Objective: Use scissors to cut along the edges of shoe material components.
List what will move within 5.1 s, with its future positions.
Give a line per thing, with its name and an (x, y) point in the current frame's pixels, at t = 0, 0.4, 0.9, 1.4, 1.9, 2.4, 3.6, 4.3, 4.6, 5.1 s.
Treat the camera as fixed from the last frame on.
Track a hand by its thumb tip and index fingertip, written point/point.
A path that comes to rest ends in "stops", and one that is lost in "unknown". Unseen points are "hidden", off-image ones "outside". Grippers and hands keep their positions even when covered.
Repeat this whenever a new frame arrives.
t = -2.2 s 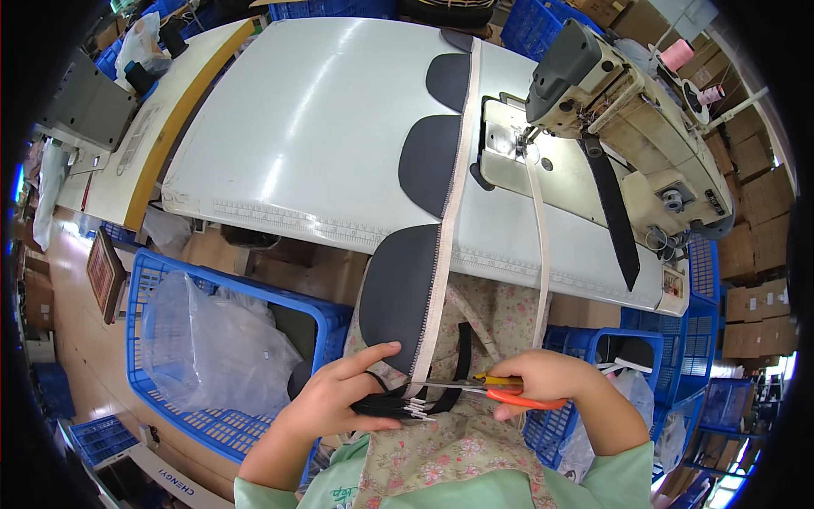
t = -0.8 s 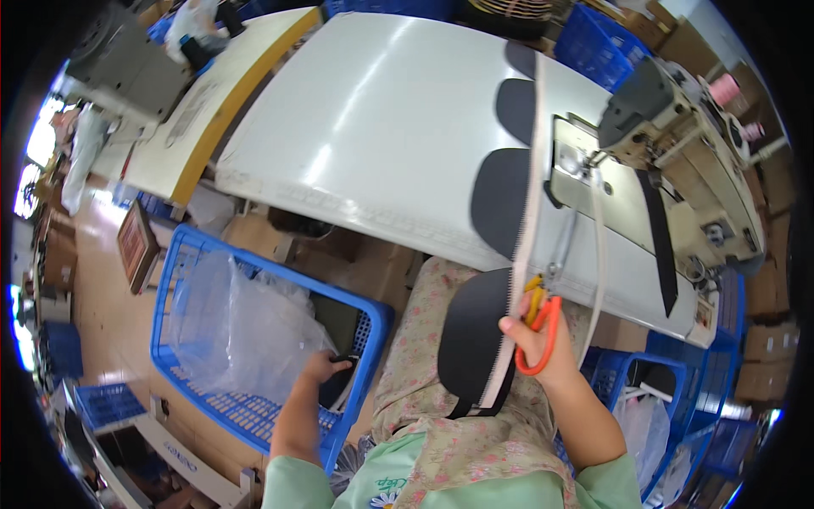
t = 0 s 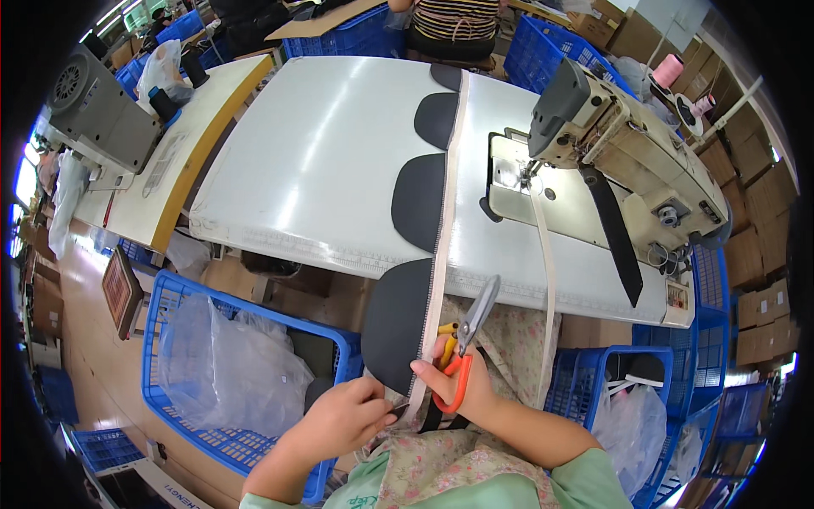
orange and yellow handled scissors: (460, 344) (475, 400) (486, 416) (521, 388) (452, 333) (448, 399) (495, 413) (459, 303) (441, 369) (456, 400)
white tape strip joining dark rounded shoe pieces: (432, 235) (442, 244) (450, 243) (441, 245) (435, 245) (446, 225) (453, 240) (445, 246) (445, 216) (453, 225)
stack of cut dark shoe pieces: hidden hidden (391, 421) (385, 433) (376, 393) (386, 399) (395, 415) (364, 437) (390, 379) (386, 398)
left hand: (392, 423)/(386, 414) (382, 428)/(375, 417) (393, 425)/(381, 413) (385, 438)/(375, 426) (374, 383)/(365, 378) (395, 391)/(387, 381) (402, 423)/(388, 411) (378, 445)/(367, 432) (389, 378)/(378, 366) (399, 403)/(389, 389)
right hand: (414, 364)/(437, 358) (470, 429)/(481, 396) (482, 443)/(497, 417) (504, 417)/(520, 397) (423, 346)/(436, 341) (417, 409)/(426, 395) (491, 445)/(514, 415) (429, 324)/(443, 321) (414, 385)/(425, 381) (428, 413)/(433, 399)

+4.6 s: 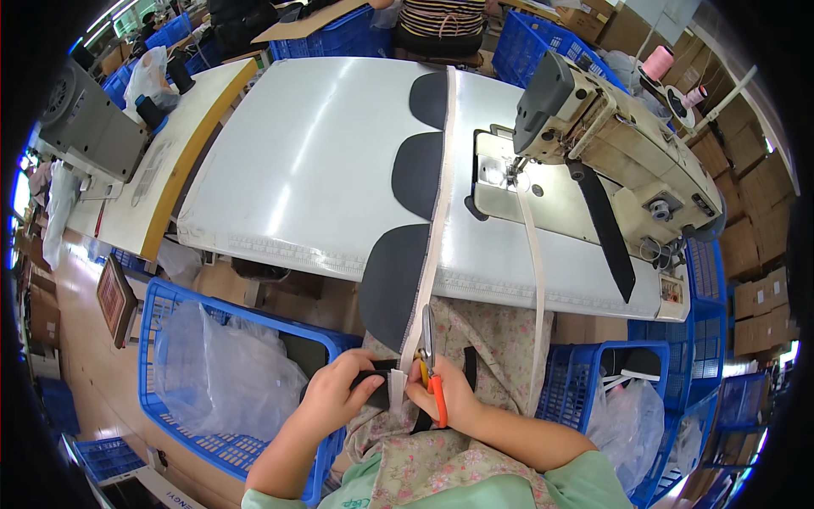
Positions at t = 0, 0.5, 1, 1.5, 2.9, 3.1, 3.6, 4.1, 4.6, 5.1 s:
orange and yellow handled scissors: (430, 369) (446, 400) (509, 399) (503, 399) (483, 405) (487, 405) (500, 388) (500, 379) (505, 373) (503, 370)
white tape strip joining dark rounded shoe pieces: (430, 214) (438, 223) (441, 227) stops
stack of cut dark shoe pieces: (379, 380) (376, 400) (387, 400) (393, 400) (392, 405) (386, 406) stops
left hand: (378, 379)/(366, 368) (388, 405)/(378, 391) (393, 408)/(382, 392) (395, 410)/(385, 395) (393, 413)/(385, 399) (390, 415)/(381, 402) (385, 417)/(377, 405) (390, 419)/(379, 405) stops
right hand: (404, 386)/(414, 381) (419, 414)/(422, 399) (505, 429)/(514, 395) (503, 431)/(509, 400) (478, 425)/(502, 405) (483, 426)/(506, 406) (500, 415)/(510, 393) (496, 407)/(506, 385) stops

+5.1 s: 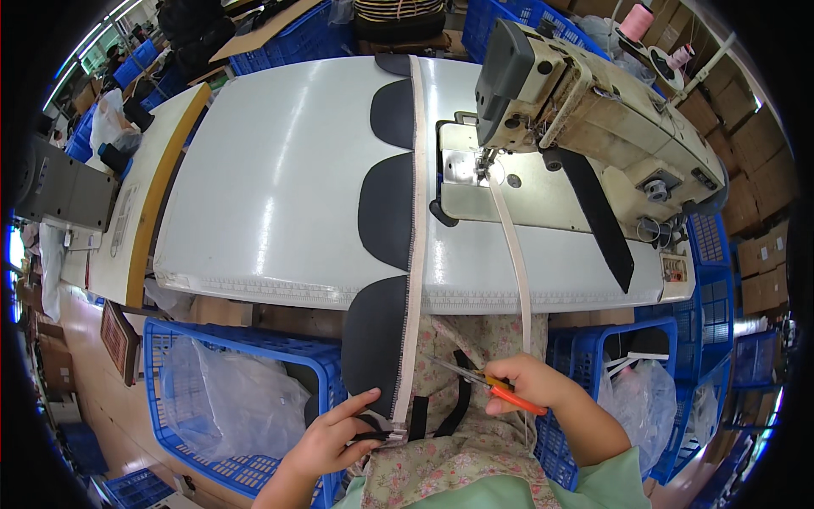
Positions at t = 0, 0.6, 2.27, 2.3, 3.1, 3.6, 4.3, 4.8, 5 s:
orange and yellow handled scissors: (491, 383) (489, 360) (432, 364) (432, 368) (462, 413) (492, 416) (500, 370) (428, 346) (429, 379)
white tape strip joining dark rounded shoe pieces: (406, 242) (406, 242) (397, 215) (397, 218) (413, 237) (419, 242) (410, 248) (402, 238) (402, 221)
stack of cut dark shoe pieces: (374, 435) (374, 438) (366, 386) (367, 388) (382, 429) (390, 431) (378, 447) (351, 417) (375, 390)
left hand: (378, 445)/(368, 433) (378, 447)/(366, 434) (373, 393)/(361, 380) (374, 392)/(362, 378) (391, 440)/(377, 422) (398, 443)/(374, 424) (384, 459)/(364, 441) (365, 424)/(342, 406) (386, 402)/(367, 387)
right hand: (482, 419)/(492, 392) (475, 391)/(487, 378) (398, 379)/(410, 372) (399, 385)/(411, 378) (437, 438)/(453, 422) (489, 451)/(508, 413) (476, 407)/(497, 380) (407, 362)/(418, 356) (405, 391)/(411, 381)

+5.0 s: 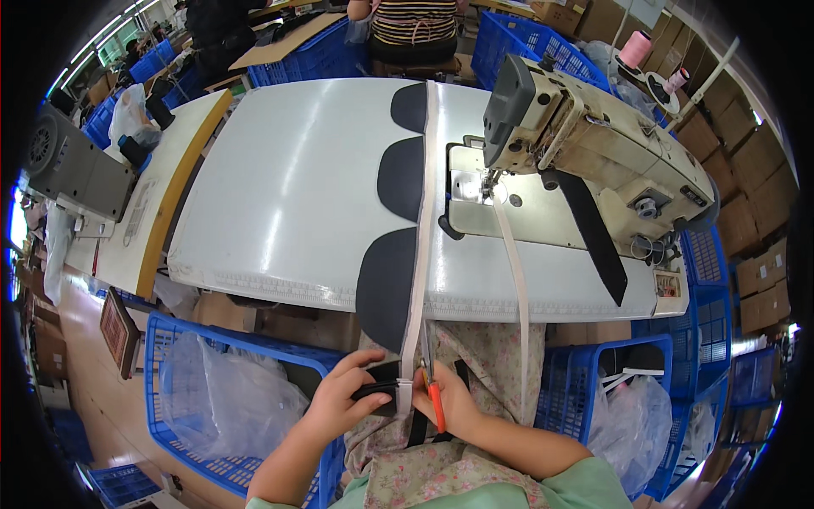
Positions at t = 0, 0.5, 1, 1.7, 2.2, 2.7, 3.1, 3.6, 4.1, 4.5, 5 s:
orange and yellow handled scissors: (431, 382) (434, 408) (504, 412) (486, 412) (489, 412) (497, 413) (446, 315) (436, 377) (458, 406) (500, 414) (489, 416)
white tape strip joining dark rounded shoe pieces: (413, 233) (415, 237) (417, 247) (419, 246) (424, 248) (420, 248) (416, 259) (403, 238) (416, 248) stops
stack of cut dark shoe pieces: (380, 389) (382, 416) (388, 426) (393, 428) (395, 428) (392, 430) (379, 458) (380, 394) (389, 429) stops
left hand: (391, 401)/(372, 386) (393, 430)/(376, 408) (395, 441)/(375, 418) (401, 441)/(379, 421) (401, 442)/(381, 421) (398, 444)/(375, 425) (385, 474)/(370, 453) (392, 406)/(373, 392) (401, 440)/(382, 419) stops
right hand: (408, 392)/(415, 383) (409, 424)/(414, 416) (507, 448)/(509, 409) (485, 445)/(506, 410) (488, 444)/(510, 409) (499, 443)/(520, 410) (415, 337)/(431, 333) (409, 396)/(421, 389) (435, 427)/(451, 409) (502, 448)/(520, 412) (488, 448)/(508, 413)

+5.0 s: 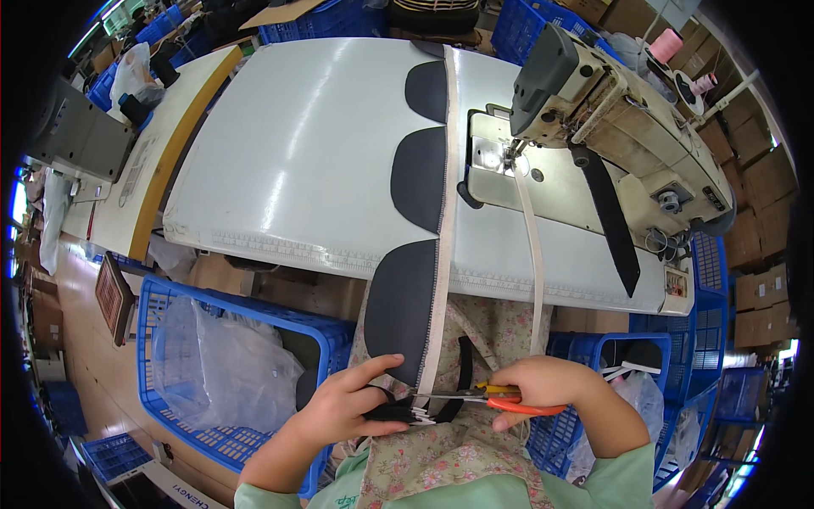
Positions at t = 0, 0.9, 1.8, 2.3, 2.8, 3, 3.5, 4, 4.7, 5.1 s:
orange and yellow handled scissors: (493, 400) (455, 287) (442, 392) (510, 397) (497, 403) (517, 395) (452, 314) (456, 367) (475, 401) (506, 401)
white tape strip joining dark rounded shoe pieces: (436, 216) (433, 221) (427, 205) (437, 217) (440, 220) (437, 218) (440, 222) (441, 204) (452, 214) (454, 216)
stack of cut dark shoe pieces: (392, 412) (383, 434) (382, 398) (392, 413) (393, 415) (387, 421) (377, 422) (394, 369) (387, 405) (397, 407)
left hand: (403, 426)/(380, 403) (392, 455)/(373, 430) (397, 416)/(374, 385) (402, 429)/(383, 399) (403, 430)/(380, 405) (399, 436)/(373, 410) (392, 440)/(372, 410) (406, 391)/(383, 364) (403, 424)/(380, 390) (408, 421)/(384, 395)
right hand: (492, 433)/(512, 397) (423, 311)/(438, 303) (417, 410)/(420, 402) (511, 436)/(524, 397) (491, 436)/(518, 405) (512, 426)/(531, 396) (425, 327)/(438, 324) (427, 378)/(433, 371) (457, 427)/(461, 393) (504, 435)/(514, 397)

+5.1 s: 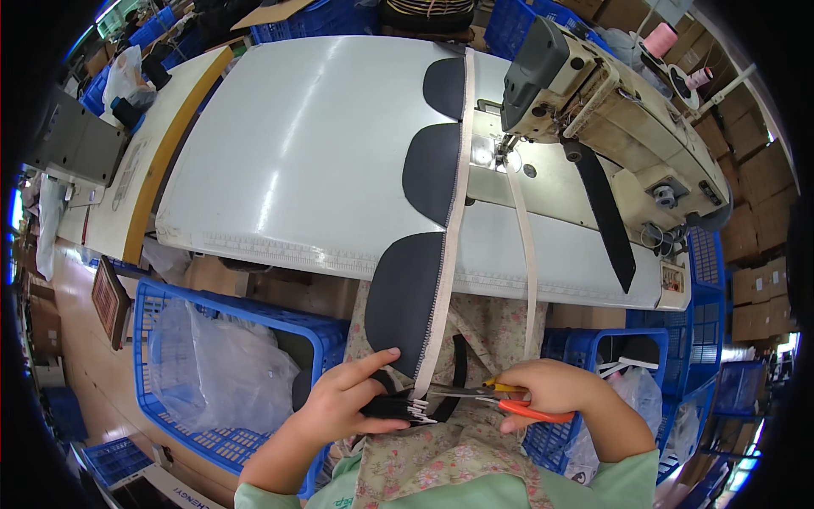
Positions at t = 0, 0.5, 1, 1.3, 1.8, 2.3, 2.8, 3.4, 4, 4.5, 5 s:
orange and yellow handled scissors: (501, 400) (498, 399) (470, 285) (442, 340) (441, 376) (509, 397) (497, 397) (496, 399) (481, 294) (488, 308) (444, 351)
white tape strip joining dark rounded shoe pieces: (445, 214) (451, 217) (441, 221) (420, 220) (421, 210) (429, 213) (433, 214) (433, 215) (421, 216) (437, 223) (411, 225)
stack of cut dark shoe pieces: (390, 407) (396, 410) (384, 434) (374, 391) (384, 378) (382, 415) (392, 414) (394, 413) (401, 441) (295, 408) (296, 397)
left hand: (402, 421)/(377, 395) (403, 424)/(381, 399) (394, 455)/(373, 429) (392, 405)/(362, 375) (398, 397)/(376, 364) (399, 432)/(379, 398) (405, 432)/(382, 400) (404, 432)/(383, 400) (414, 454)/(387, 428) (307, 390)/(292, 387) (312, 324)/(310, 321)
right hand: (499, 434)/(509, 395) (492, 429)/(517, 400) (434, 308)/(446, 303) (414, 356)/(424, 350) (415, 394)/(418, 387) (507, 438)/(510, 396) (497, 434)/(513, 393) (496, 436)/(516, 396) (437, 323)/(455, 310) (451, 334)/(462, 325) (407, 367)/(423, 364)

